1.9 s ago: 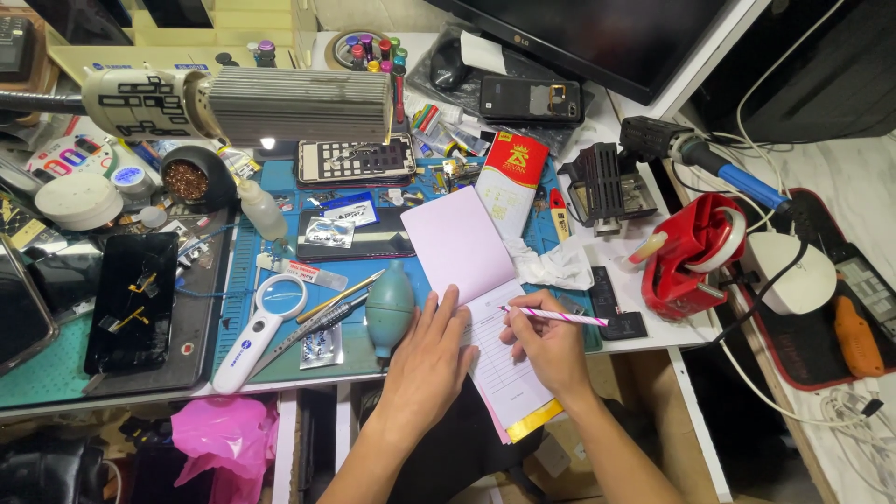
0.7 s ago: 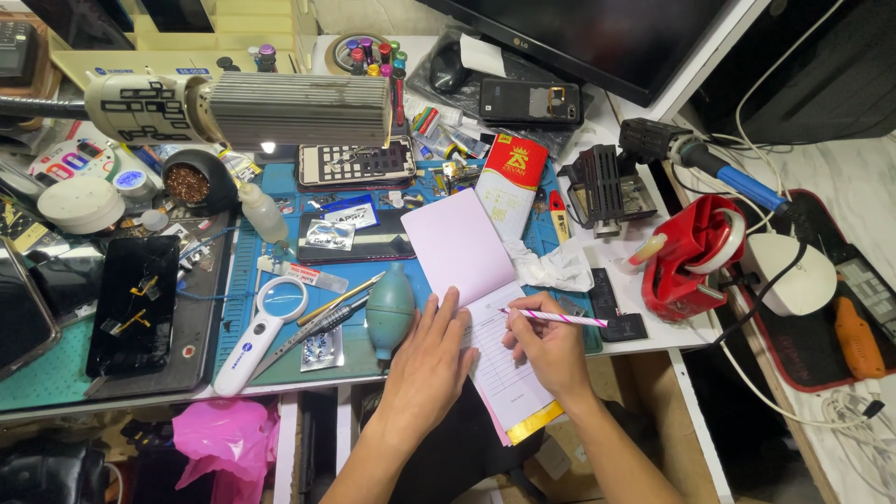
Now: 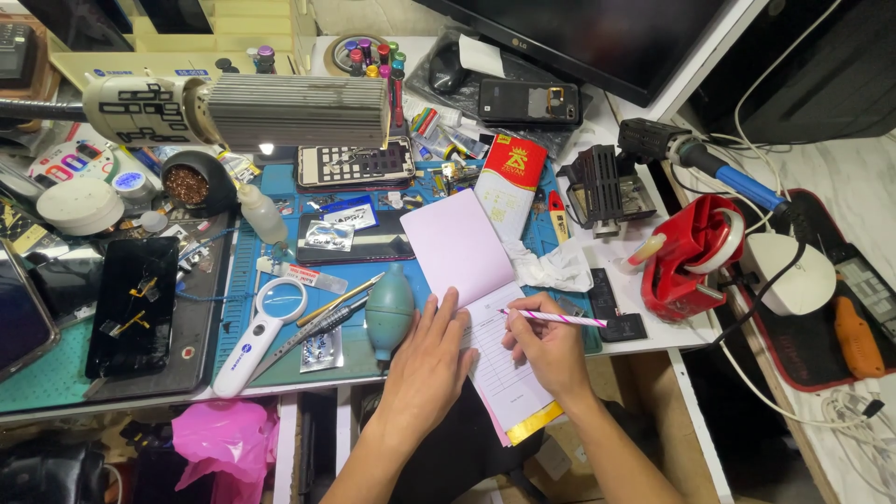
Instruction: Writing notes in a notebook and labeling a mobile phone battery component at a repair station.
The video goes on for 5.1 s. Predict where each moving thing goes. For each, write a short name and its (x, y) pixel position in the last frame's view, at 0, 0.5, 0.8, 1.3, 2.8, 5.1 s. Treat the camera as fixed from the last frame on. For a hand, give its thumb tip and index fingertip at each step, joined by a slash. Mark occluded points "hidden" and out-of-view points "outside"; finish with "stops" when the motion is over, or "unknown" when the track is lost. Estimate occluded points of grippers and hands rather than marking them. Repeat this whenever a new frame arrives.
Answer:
pink receipt notebook: (487, 312) (488, 312) (491, 317) (503, 320) (525, 363) hidden
pink and white pen: (554, 316) (557, 318) (618, 353) (596, 324) (623, 328) hidden
left hand: (472, 351)/(465, 313) (472, 351)/(465, 313) (474, 343)/(464, 294) (475, 274)/(406, 258) (489, 397)/(492, 414) (577, 486)/(551, 490)
right hand: (512, 314)/(511, 313) (513, 314)/(511, 314) (587, 307)/(561, 295) (589, 294)/(565, 285) (607, 294)/(581, 302) outside/(892, 382)

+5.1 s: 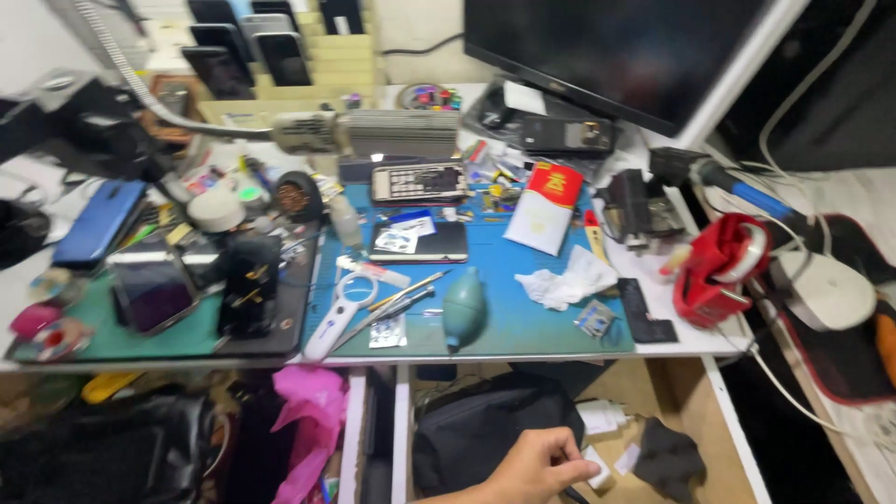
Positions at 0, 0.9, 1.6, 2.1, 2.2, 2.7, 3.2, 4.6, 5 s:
pink and white pen: hidden (577, 319) (615, 339) (629, 335) (635, 338) (635, 335) (638, 329) (624, 325) (627, 331)
silver smartphone: (154, 287) (152, 276) (174, 305) (565, 293) (562, 297) (560, 304) (563, 305) (554, 309) (555, 312)
glittery purple phone case: hidden (152, 276) (184, 306) (566, 293) (563, 297) (561, 304) (564, 305) (554, 309) (555, 312)
left hand: (598, 468)/(573, 470) (196, 272)/(83, 257) (209, 360)/(87, 316) (577, 354)/(526, 271) (568, 354)/(504, 278) (519, 346)/(527, 328) (523, 346)/(528, 329) (530, 238)/(537, 259) (531, 249)/(540, 258)
right hand: outside/(874, 363) (586, 295)/(588, 275) (607, 292)/(576, 285) (605, 291)/(560, 277) (612, 290)/(568, 283) (609, 287)/(562, 287) (611, 284)/(571, 283) (599, 280)/(571, 281) (604, 281)/(577, 275)

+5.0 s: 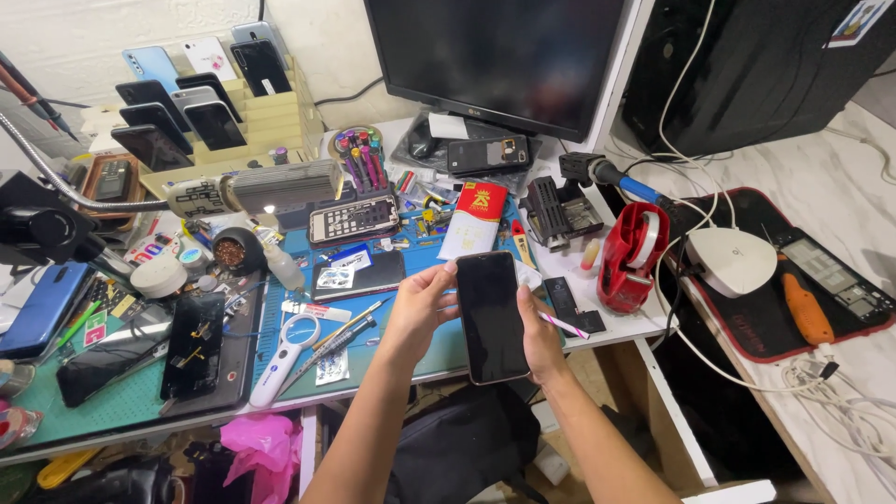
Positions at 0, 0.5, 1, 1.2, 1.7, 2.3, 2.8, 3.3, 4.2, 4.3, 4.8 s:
pink and white pen: (561, 325) (560, 324) (565, 324) (578, 323) (575, 327) (581, 330) (581, 337) (576, 340) (522, 323) (523, 322) (541, 327)
silver smartphone: (491, 318) (491, 319) (495, 320) (511, 304) (509, 306) (513, 302) (521, 301) (517, 302) (496, 300) (500, 302) (513, 310)
glittery purple phone case: (491, 318) (491, 319) (495, 319) (511, 304) (509, 306) (513, 302) (521, 301) (517, 302) (491, 298) stops
left hand: (455, 264)/(469, 270) (448, 267)/(465, 271) (452, 266)/(473, 274) (477, 315)/(496, 332) (468, 326)/(490, 330) (469, 348)/(499, 347) (475, 350)/(489, 336) (466, 350)/(489, 345) (456, 349)/(463, 336) (462, 354)/(465, 338) (463, 356)/(459, 334)
right hand: (531, 282)/(511, 280) (528, 284)/(506, 285) (533, 284)/(512, 286) (548, 281)/(530, 288) (545, 284)/(532, 289) (552, 286)/(546, 290) (560, 290)/(544, 295) (557, 292)/(544, 297) (494, 308)/(505, 276) (496, 310)/(502, 279) (512, 312)/(485, 298)

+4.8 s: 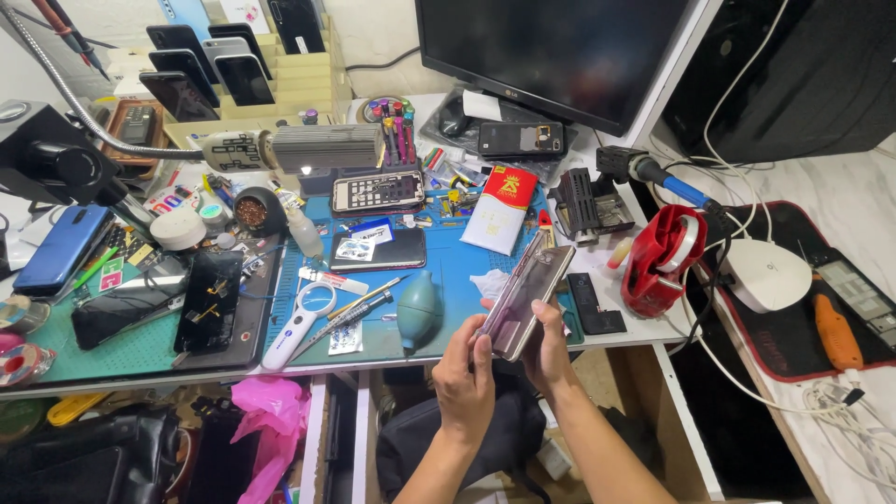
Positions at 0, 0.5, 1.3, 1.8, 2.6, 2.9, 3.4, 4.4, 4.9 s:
pink and white pen: (562, 321) (576, 328) (628, 319) (663, 309) (727, 312) (672, 307) (679, 324) (647, 298) (596, 293)
silver smartphone: (536, 301) (531, 304) (568, 283) (593, 274) (674, 297) (597, 299) (607, 308) (572, 278) (562, 304)
glittery purple phone case: (515, 290) (498, 289) (474, 233) (463, 222) stops
left hand: (483, 341)/(480, 319) (475, 332)/(470, 303) (447, 264)/(443, 242) (538, 421)/(542, 416) (574, 486)/(555, 498) (576, 496)/outside (538, 360)/(543, 353) (507, 350)/(508, 346) unknown
right hand: (535, 303)/(506, 286) (548, 298)/(518, 285) (601, 270)/(576, 256) (626, 258)/(595, 245) (701, 286)/(641, 256) (631, 279)/(577, 257) (635, 289)/(588, 269) (614, 282)/(584, 269) (580, 270)/(555, 262)

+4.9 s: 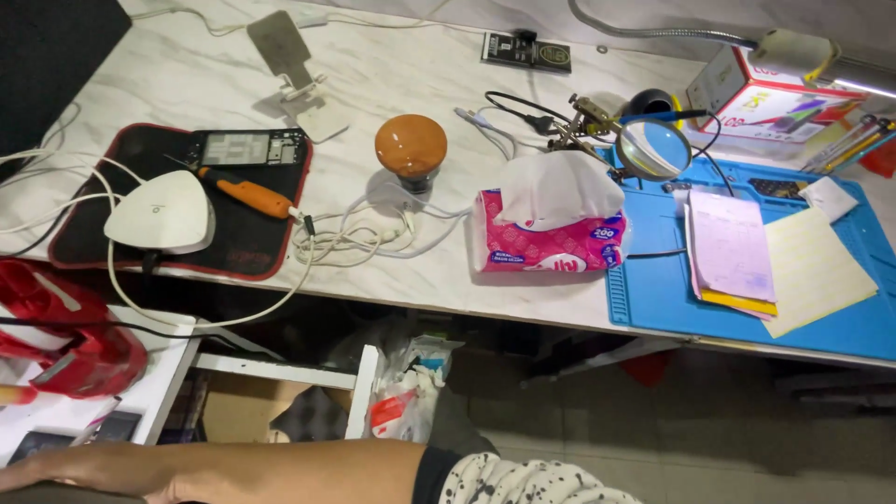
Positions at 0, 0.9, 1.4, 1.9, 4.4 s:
pink and white pen: (95, 424) outside outside (153, 489) hidden
yellow sheet of labels: (816, 270) hidden hidden hidden (872, 174)
right hand: (15, 459)/outside outside outside (104, 495)/outside (851, 205)/(824, 127)

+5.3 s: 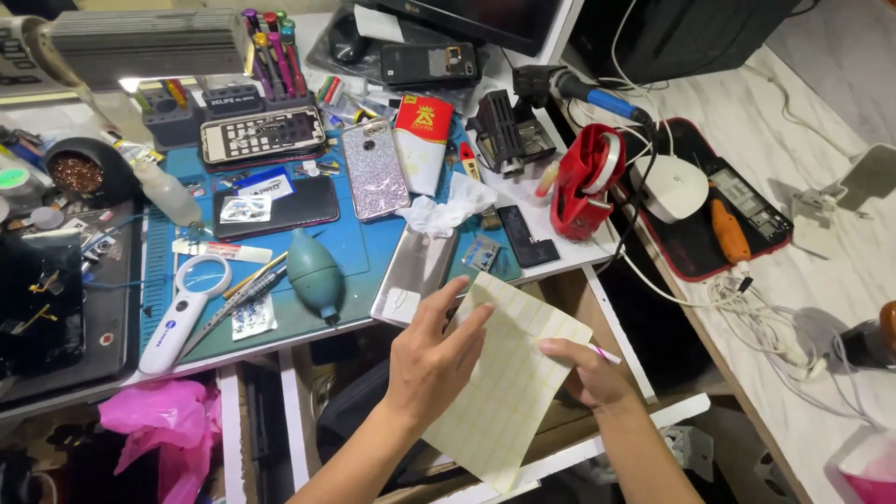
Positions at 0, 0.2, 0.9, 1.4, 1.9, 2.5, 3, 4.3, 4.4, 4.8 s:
pink and white pen: (602, 353) (603, 359) (595, 370) (589, 353) (595, 352) (592, 350) (592, 351) (587, 357) stops
yellow sheet of labels: (504, 381) (501, 389) (505, 400) (498, 380) (502, 376) (501, 376) (500, 376) (503, 374) (503, 374) (513, 366)
small white label sticker: hidden hidden (494, 320) (456, 285) (428, 258) (425, 264) (421, 266) (429, 266) stops
left hand: (478, 325)/(485, 309) (492, 333)/(485, 316) (475, 321)/(474, 317) (398, 267)/(397, 277) (414, 267)/(414, 260) (416, 261)/(416, 261) (411, 265)/(413, 267) (503, 318)/(506, 306) (512, 318)/(514, 305) (520, 315)/(521, 299)
right hand: (540, 345)/(514, 325) (542, 358)/(507, 336) (538, 365)/(507, 348) (528, 344)/(517, 324) (540, 342)/(516, 325) (536, 340)/(520, 332) (537, 341)/(518, 331) (533, 345)/(511, 330) (534, 345)/(510, 329) (541, 345)/(515, 325)

